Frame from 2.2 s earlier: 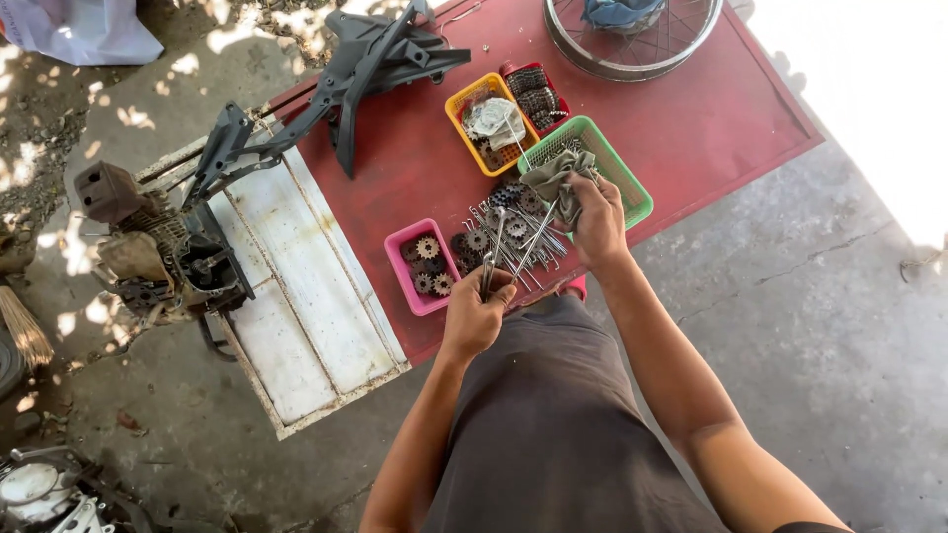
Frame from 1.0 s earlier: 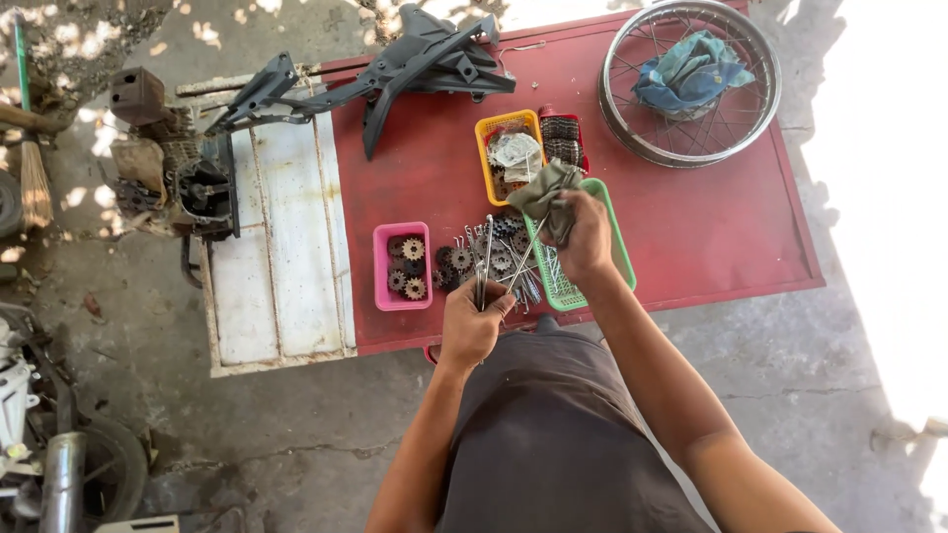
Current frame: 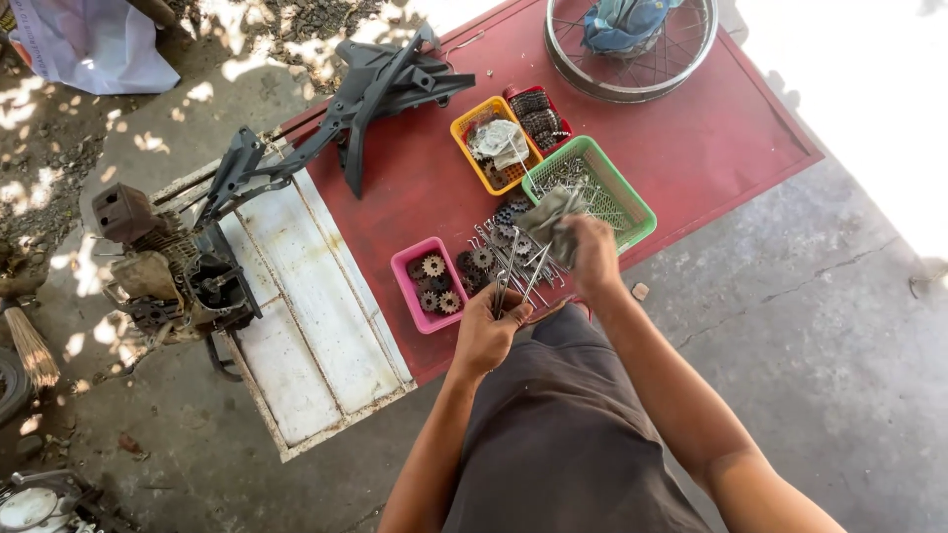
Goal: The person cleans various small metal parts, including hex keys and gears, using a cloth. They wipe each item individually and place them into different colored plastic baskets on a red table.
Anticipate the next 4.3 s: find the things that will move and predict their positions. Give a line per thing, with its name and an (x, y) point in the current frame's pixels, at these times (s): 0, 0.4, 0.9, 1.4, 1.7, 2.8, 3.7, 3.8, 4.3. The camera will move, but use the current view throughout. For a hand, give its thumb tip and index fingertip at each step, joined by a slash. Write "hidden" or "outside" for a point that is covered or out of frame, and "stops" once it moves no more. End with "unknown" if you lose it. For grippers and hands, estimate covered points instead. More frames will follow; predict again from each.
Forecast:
gray-green cloth: (551, 219) (546, 206) (586, 190) (570, 167) (513, 202) (487, 236) (548, 203) (540, 177) (487, 226)
bunch of metal spokes: (501, 289) (518, 256) (561, 267) (548, 285) (494, 278) (468, 243) (532, 274) (527, 283) (466, 278)
metal spoke: (541, 264) (559, 193) (594, 195) (574, 237) (522, 227) (502, 177) (556, 207) (554, 237) (498, 196)
left hand: (530, 309)/(527, 308) (552, 280)/(541, 281) (595, 279)/(585, 283) (573, 294)/(572, 294) (525, 293)/(520, 293) (494, 262)/(499, 267) (571, 282)/(569, 284) (566, 289)/(563, 290) (508, 287)/(504, 290)
right hand: (563, 217)/(556, 239) (554, 208)/(552, 229) (596, 183)/(599, 208) (584, 155)/(589, 176) (530, 198)/(532, 215) (495, 232)/(498, 252) (558, 189)/(566, 208) (556, 168)/(565, 188) (501, 221)/(506, 239)

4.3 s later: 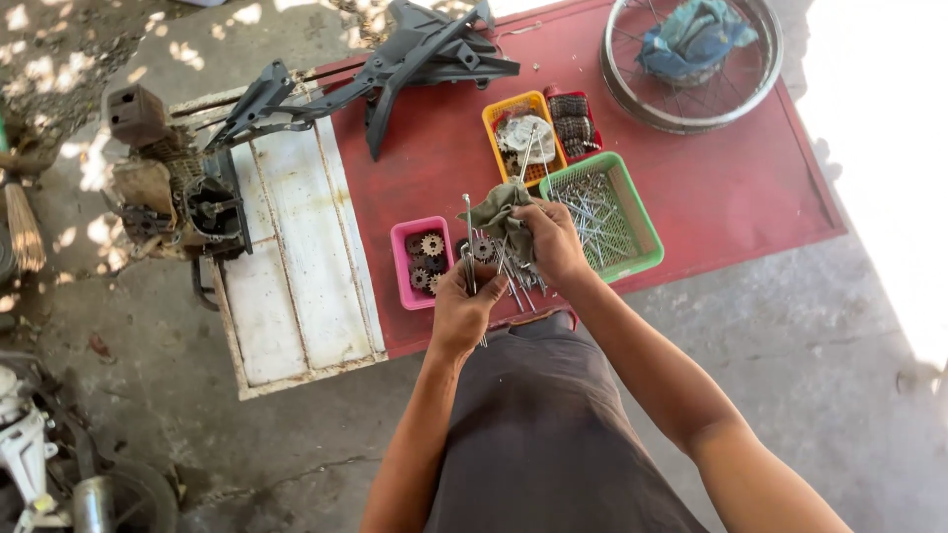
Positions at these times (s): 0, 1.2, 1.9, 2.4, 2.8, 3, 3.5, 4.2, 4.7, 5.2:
gray-green cloth: (502, 213) (623, 173) (577, 198) (458, 249) (485, 192) (469, 235) (574, 246) (564, 227) (477, 241) (487, 229)
bunch of metal spokes: (470, 259) (546, 269) (529, 290) (427, 274) (427, 284) (439, 272) (539, 261) (547, 277) (471, 293) (436, 314)
metal spoke: (520, 185) (596, 243) (570, 254) (473, 201) (469, 252) (484, 210) (591, 202) hidden hidden hidden
left hand: (509, 277)/(504, 279) (586, 297)/(573, 293) (568, 307)/(562, 306) (474, 295)/(466, 296) (457, 307)/(456, 305) (476, 292)/(473, 291) (554, 262)/(559, 265) (553, 267)/(561, 261) (480, 277)/(492, 279) (449, 302)/(463, 306)
right hand: (517, 211)/(518, 230) (632, 164)/(633, 174) (590, 192)/(581, 199) (464, 238)/(457, 248) (498, 187)/(492, 200) (479, 228)/(474, 256) (575, 250)/(583, 256) (559, 236)/(566, 240) (475, 241)/(482, 252) (480, 231)/(485, 246)

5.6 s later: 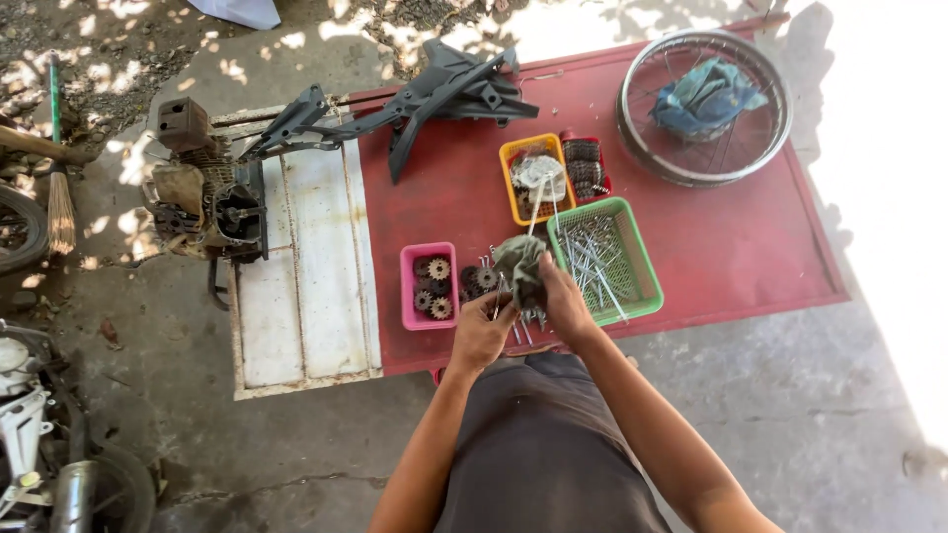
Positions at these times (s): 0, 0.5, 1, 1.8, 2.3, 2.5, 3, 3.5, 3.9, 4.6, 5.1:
gray-green cloth: (520, 265) (550, 283) (551, 229) (568, 238) (561, 293) (569, 274) (549, 270) (502, 283) (559, 239) (582, 246) (616, 258)
bunch of metal spokes: (496, 306) (533, 308) (510, 322) (486, 322) (533, 314) (543, 325) (512, 330) (471, 308) (477, 308) (536, 312) (564, 299)
metal spoke: (532, 230) (551, 233) (544, 263) (537, 286) (561, 245) (571, 260) (548, 267) (519, 248) (529, 280) (578, 249) (626, 230)
left hand: (522, 301)/(528, 315) (556, 299)/(557, 322) (529, 326)/(528, 347) (509, 331)/(514, 339) (567, 318)/(562, 319) (574, 334)/(571, 336) (547, 339)/(541, 335) (502, 319)/(497, 322) (497, 330)/(499, 332) (561, 320)/(561, 323) (584, 293)/(588, 296)
right hand: (529, 253)/(508, 275) (546, 292)/(559, 305) (549, 224)/(552, 239) (570, 238)/(573, 247) (554, 293)/(564, 306) (567, 278)/(575, 288) (543, 265)/(553, 282) (500, 287)/(504, 296) (562, 241)/(561, 256) (578, 244)/(584, 255) (611, 263)/(616, 277)

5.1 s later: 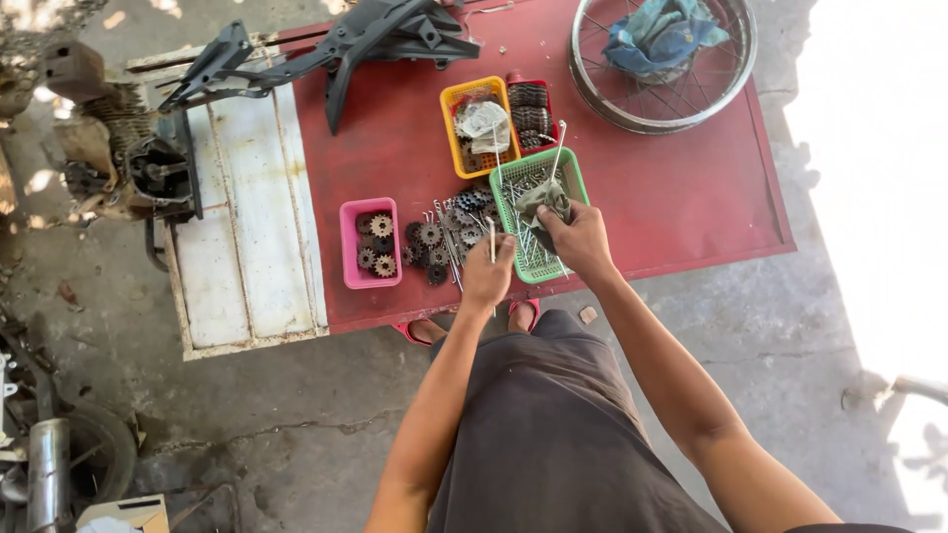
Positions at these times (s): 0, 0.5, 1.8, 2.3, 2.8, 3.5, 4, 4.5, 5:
gray-green cloth: (542, 204) (533, 218) (449, 225) (550, 184) (509, 240) (513, 181) (463, 234) (526, 195) (531, 240)
bunch of metal spokes: (492, 249) (486, 260) (420, 237) (483, 249) (478, 258) (425, 264) (429, 251) (475, 266) (495, 276)
metal spoke: hidden hidden (468, 203) (516, 228) (519, 204) (473, 229) (484, 209) (508, 239) (536, 223)
left hand: (511, 242)/(518, 245) (489, 250)/(500, 245) (455, 242)/(446, 254) (502, 259)/(505, 268) (515, 262)/(512, 264) (447, 268)/(456, 283) (466, 263)/(457, 270) (502, 274)/(503, 276) (537, 284)/(526, 288)
right hand: (538, 210)/(542, 225) (539, 213)/(536, 238) (445, 231)/(449, 240) (540, 173)/(547, 185) (508, 236)/(510, 250) (519, 177)/(518, 194) (456, 234)/(459, 248) (528, 190)/(530, 211) (532, 242)/(540, 261)

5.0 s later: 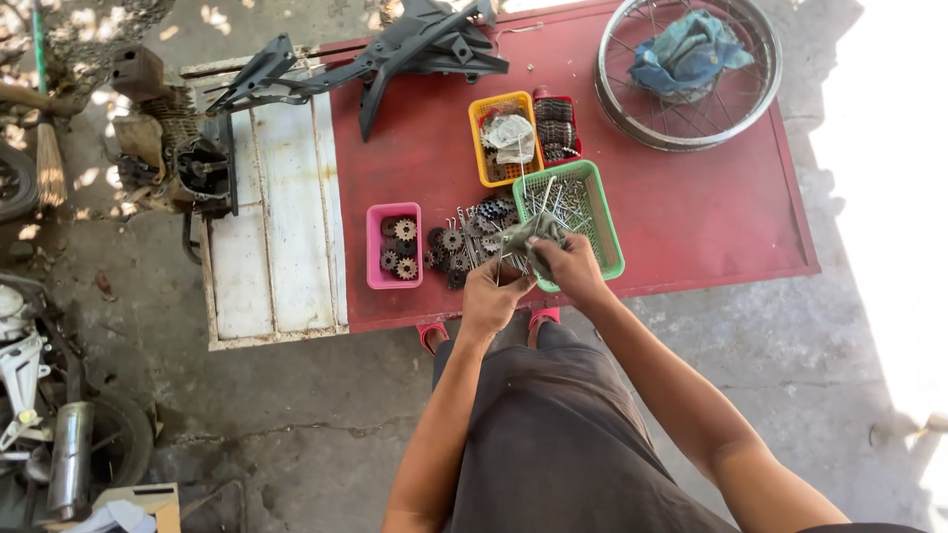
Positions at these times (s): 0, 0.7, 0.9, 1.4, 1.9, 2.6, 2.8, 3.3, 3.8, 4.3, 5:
gray-green cloth: (533, 238) (472, 232) (492, 210) (483, 228) (559, 190) (501, 206) (490, 192) (487, 225) (514, 220) (559, 212) (493, 229)
bunch of metal spokes: (498, 272) (445, 249) (436, 252) (459, 247) (508, 275) (465, 266) (455, 270) (450, 248) (484, 247) (518, 288) (465, 253)
metal spoke: (539, 222) (485, 208) (478, 234) (491, 203) (543, 243) (497, 236) (481, 244) (498, 214) (522, 210) (543, 264) (505, 211)
left hand: (538, 281)/(528, 284) (466, 261)/(465, 271) (462, 276)/(453, 276) (480, 247)/(479, 264) (543, 285)/(535, 287) (497, 275)/(492, 276) (477, 281)/(480, 279) (474, 271)/(467, 268) (516, 269)/(510, 264) (534, 309)/(534, 309) (492, 266)/(489, 267)
right hand: (534, 240)/(541, 258) (472, 232)/(473, 250) (492, 213)/(490, 230) (480, 228)/(481, 246) (554, 185)/(556, 195) (498, 211)/(502, 224) (486, 189)/(486, 206) (491, 231)/(490, 246) (518, 219)/(520, 235) (559, 212)/(561, 217) (495, 231)/(497, 244)

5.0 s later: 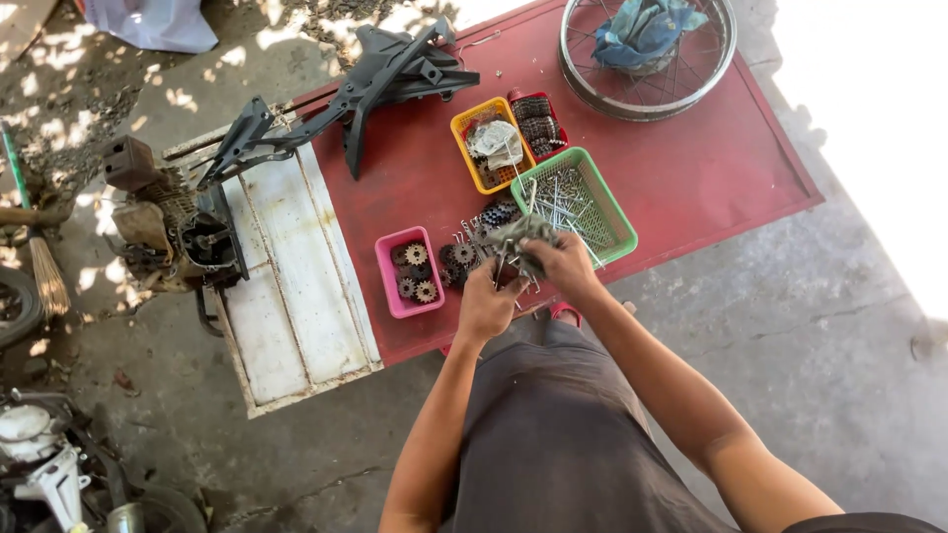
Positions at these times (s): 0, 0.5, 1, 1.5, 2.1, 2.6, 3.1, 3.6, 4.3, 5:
gray-green cloth: (518, 241) (491, 247) (544, 205) (526, 259) (529, 235) (565, 275) (650, 242) (577, 266) (511, 274) (586, 223)
bunch of metal spokes: (498, 271) (461, 271) (509, 281) (510, 289) (504, 297) (531, 283) (548, 286) (571, 299) (515, 266) (567, 265)
metal spoke: (529, 222) (498, 226) (530, 259) (526, 233) (530, 249) (574, 250) hidden hidden hidden hidden
left hand: (528, 278)/(524, 279) (491, 286)/(488, 285) (525, 292)/(530, 298) (545, 284)/(541, 288) (533, 301)/(533, 298) (560, 291)/(557, 294) (551, 280)/(569, 279) (579, 291)/(596, 304) (523, 301)/(519, 303) (552, 299)/(562, 298)
right hand: (521, 243)/(525, 255) (488, 249)/(491, 265) (545, 204)/(549, 216) (522, 258)/(534, 268) (527, 239)/(532, 251) (558, 278)/(560, 286) (638, 250)/(645, 255) (575, 276)/(586, 289) (506, 288)/(501, 282) (588, 213)/(589, 224)

